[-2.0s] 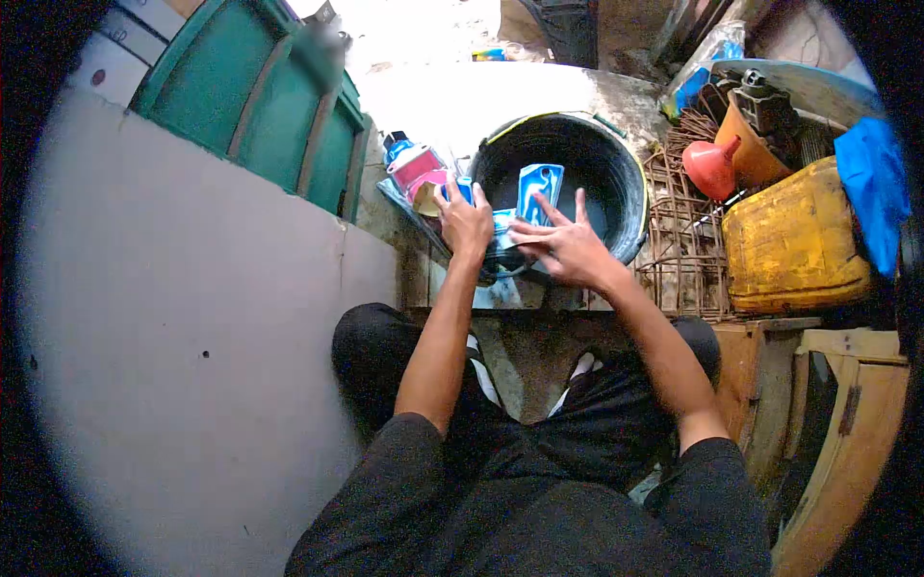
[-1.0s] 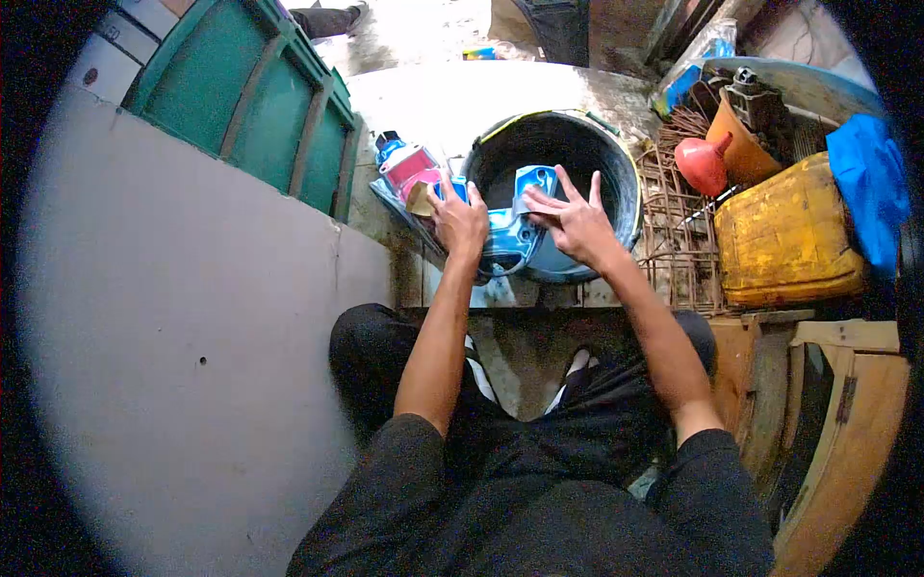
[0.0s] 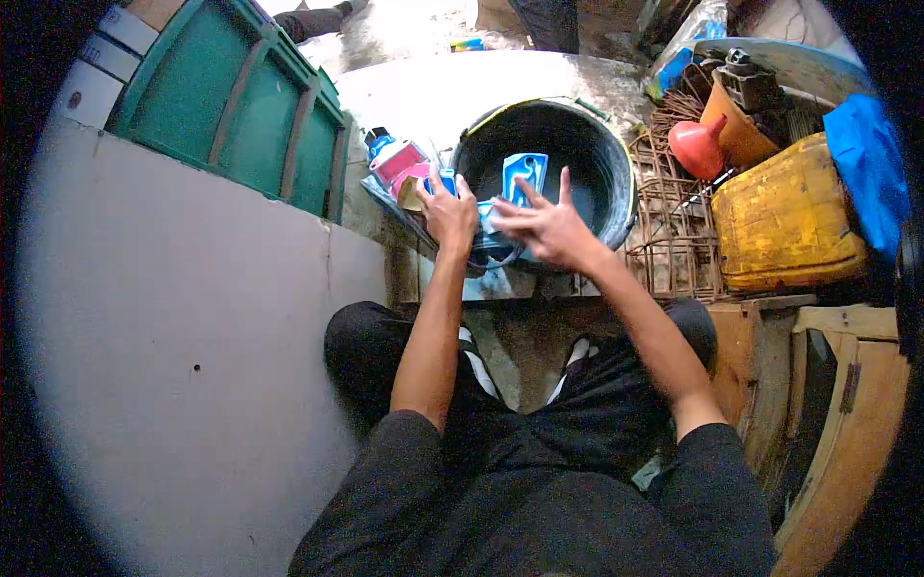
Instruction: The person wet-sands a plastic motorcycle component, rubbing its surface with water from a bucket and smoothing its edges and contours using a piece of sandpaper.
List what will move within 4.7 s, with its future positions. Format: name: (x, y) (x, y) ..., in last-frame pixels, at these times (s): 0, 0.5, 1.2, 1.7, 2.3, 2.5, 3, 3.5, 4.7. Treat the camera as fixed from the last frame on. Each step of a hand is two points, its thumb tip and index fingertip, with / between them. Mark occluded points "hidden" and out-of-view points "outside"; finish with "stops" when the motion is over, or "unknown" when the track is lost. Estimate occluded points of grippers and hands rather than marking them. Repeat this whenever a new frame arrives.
blue plastic motorcycle cover: (495, 221) (499, 223) (492, 221) (496, 225) (498, 221) (509, 204) (528, 211) (533, 207) (500, 199)
piece of sandpaper: (500, 219) (517, 180) (500, 228) (519, 203) (571, 164) (577, 158) hidden hidden (538, 183)
left hand: (460, 178)/(430, 166) (459, 177)/(428, 165) (459, 176)/(429, 166) (460, 177)/(429, 164) (465, 179)/(418, 158) (482, 157)/(437, 126) (527, 182)/(506, 141) (521, 185)/(503, 143) (475, 169)/(423, 149)
right hand: (522, 224)/(498, 211) (518, 204)/(506, 187) (523, 232)/(504, 220) (540, 226)/(510, 213) (566, 168)/(566, 159) (580, 150)/(572, 152) (547, 195)/(549, 196) (558, 209)/(558, 208) (528, 168)/(535, 194)

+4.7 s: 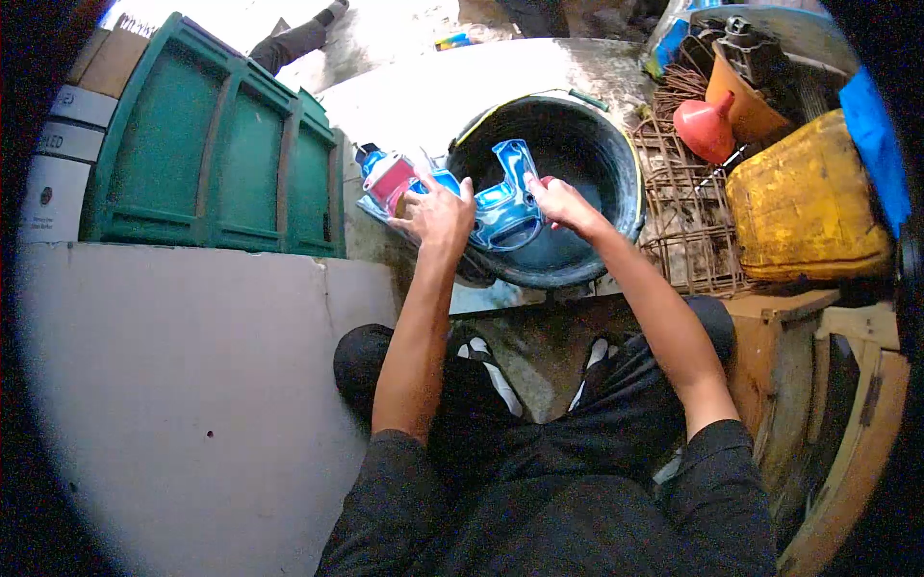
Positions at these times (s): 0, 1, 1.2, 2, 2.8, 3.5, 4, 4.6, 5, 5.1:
blue plastic motorcycle cover: (498, 211) (507, 208) (506, 198) (527, 189) (552, 186) (552, 191) (536, 203) (549, 193) (534, 205) (542, 201)
piece of sandpaper: (537, 188) (531, 182) (513, 175) (532, 182) (528, 171) (521, 165) (470, 151) (514, 146) (482, 153) (509, 159)
left hand: (467, 183)/(410, 168) (512, 195)/(488, 186) (509, 171)/(492, 172) (502, 165)/(495, 174) (560, 216)/(534, 163) (559, 199)/(527, 150) (530, 178)/(504, 142) (552, 197)/(533, 142) (529, 177)/(494, 134) (548, 193)/(520, 145)
right hand: (524, 174)/(536, 199) (533, 200)/(527, 167) (522, 206)/(508, 171) (563, 157)/(539, 163) (596, 149)/(544, 161) (581, 161)/(554, 172) (580, 161)/(543, 186) (574, 161)/(555, 183) (550, 177)/(542, 193) (554, 174)/(542, 182)

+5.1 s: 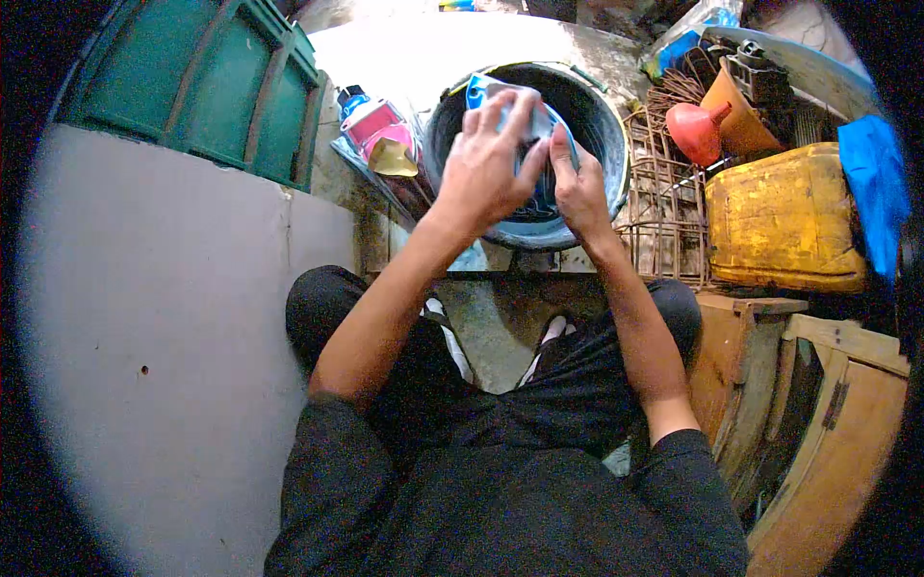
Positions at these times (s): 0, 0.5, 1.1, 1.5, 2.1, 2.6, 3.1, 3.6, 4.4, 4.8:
blue plastic motorcycle cover: (537, 156) (532, 160) (527, 150) (518, 145) (531, 149) (529, 153) (521, 154) (528, 156) (528, 152) (530, 149)
piece of sandpaper: (514, 107) (521, 111) (489, 74) (485, 68) (508, 85) (506, 93) (491, 93) stops
left hand: (547, 147)/(528, 95) (525, 124)/(504, 90) (512, 104)/(487, 78) (497, 90)/(474, 60) (519, 115)/(504, 75) (520, 125)/(510, 88) (507, 118)/(498, 79) stops
right hand: (557, 129)/(538, 138) (554, 132)/(532, 144) (524, 176)/(515, 155) (533, 179)/(514, 168) (551, 160)/(511, 144) (546, 141)/(514, 129) (555, 137)/(525, 127) (551, 135)/(507, 143) (555, 129)/(509, 135) (558, 125)/(510, 134)

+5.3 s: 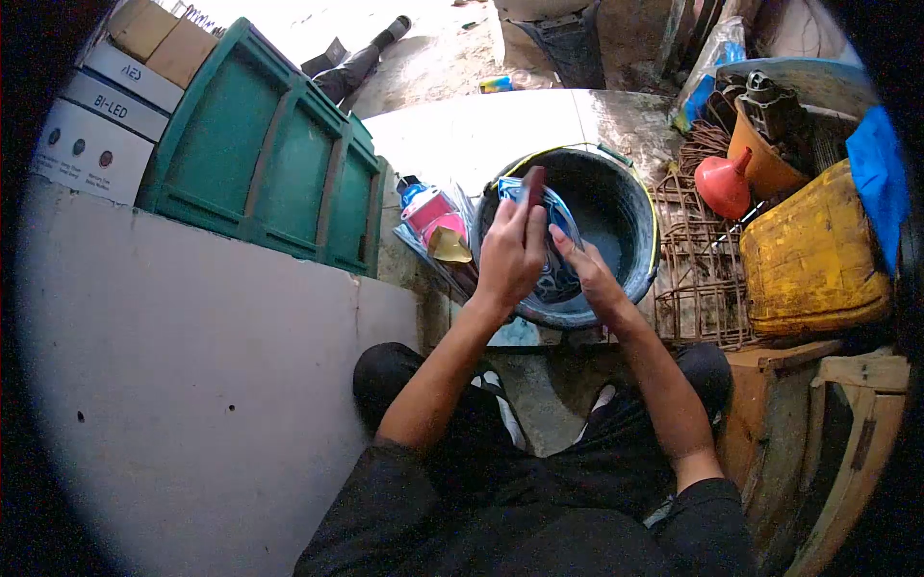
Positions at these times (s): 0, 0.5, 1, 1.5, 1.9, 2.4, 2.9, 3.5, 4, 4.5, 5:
piece of sandpaper: (533, 186) (556, 202) (524, 197) (544, 203) (530, 194) (552, 200) (523, 193) (529, 188) (555, 193) (548, 195) (516, 188)
left hand: (533, 211)/(532, 186) (552, 221)/(556, 192) (541, 218)/(539, 182) (544, 225)/(542, 189) (539, 214)/(538, 180) (547, 223)/(547, 204) (532, 212)/(534, 208) (535, 207)/(534, 187) (550, 209)/(551, 190) (550, 218)/(548, 195) (528, 201)/(526, 174)
right hand: (560, 227)/(536, 234) (552, 241)/(540, 236) (551, 246)/(540, 248) (554, 243)/(542, 247) (554, 243)/(541, 246) (555, 242)/(540, 242) (553, 243)/(541, 246) (553, 240)/(540, 246) (555, 233)/(542, 238) (553, 235)/(542, 241) (547, 241)/(540, 252)

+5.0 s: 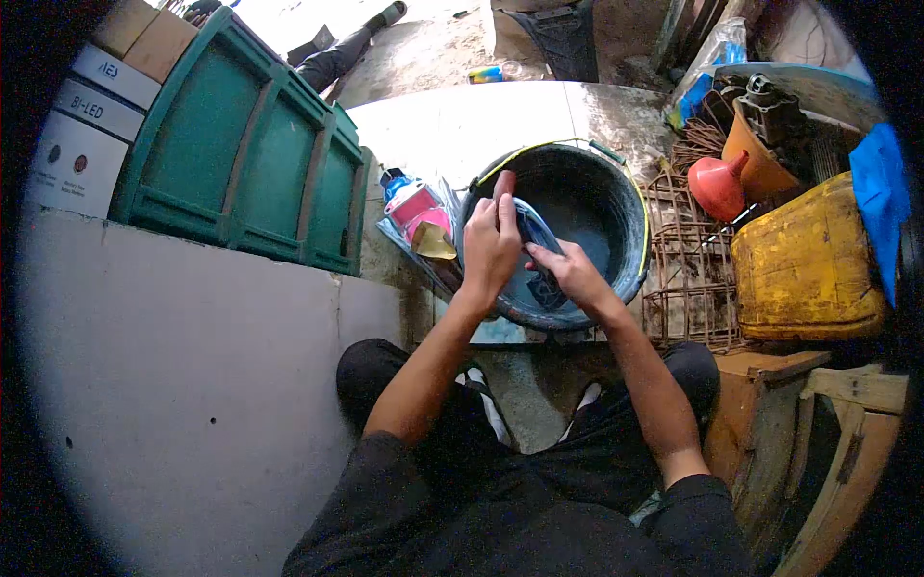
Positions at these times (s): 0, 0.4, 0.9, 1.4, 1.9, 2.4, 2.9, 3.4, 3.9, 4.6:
blue plastic motorcycle cover: (536, 245) (550, 245) (549, 244) (547, 243) (551, 245) (557, 242) (548, 241) (555, 246) (542, 251) (558, 251)
piece of sandpaper: (504, 188) (527, 191) (522, 189) (520, 186) (523, 185) (537, 192) (517, 188) (539, 190) (514, 187) (542, 198)
left hand: (516, 202)/(515, 173) (534, 216)/(533, 180) (529, 212)/(525, 181) (524, 208)/(520, 176) (534, 211)/(533, 173) (537, 215)/(534, 183) (527, 210)/(518, 177) (540, 216)/(534, 178) (527, 210)/(524, 180) (535, 220)/(534, 187)
right hand: (535, 243)/(527, 253) (539, 241)/(529, 246) (542, 239)/(532, 246) (541, 248)/(532, 253) (547, 252)/(538, 250) (548, 253)/(539, 253) (544, 253)/(536, 251) (539, 257)/(530, 251) stops

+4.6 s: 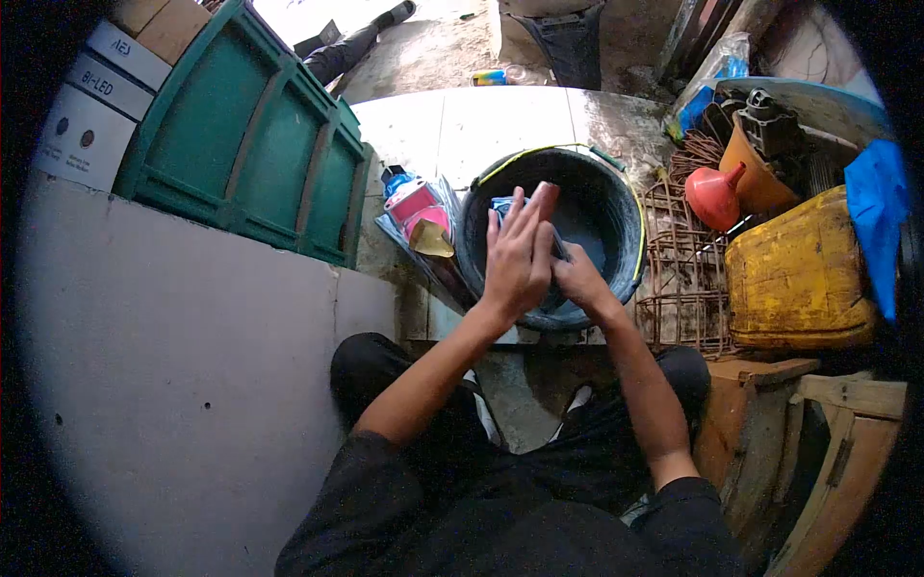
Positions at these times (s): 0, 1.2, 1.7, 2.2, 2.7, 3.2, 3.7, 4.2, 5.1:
blue plastic motorcycle cover: (556, 252) (540, 245) (528, 239) (548, 281) (562, 266) (552, 255) (557, 252) (560, 251) (549, 247)
piece of sandpaper: (543, 199) (515, 179) (487, 164) (525, 197) (546, 197) (517, 180) (521, 177) (528, 176) (498, 174)
left hand: (535, 220)/(535, 189) (510, 191)/(515, 171) (474, 177)/(490, 152) (520, 220)/(525, 180) (536, 211)/(541, 183) (531, 209)/(537, 179) (520, 201)/(529, 175) (511, 198)/(509, 179) (505, 190)/(511, 163)
right hand: (535, 256)/(526, 249) (531, 262)/(524, 250) (521, 259)/(517, 252) (534, 281)/(523, 279) (540, 276)/(535, 269) (542, 274)/(537, 266) (542, 272)/(538, 267) (543, 270)/(538, 263) (543, 268)/(539, 271)

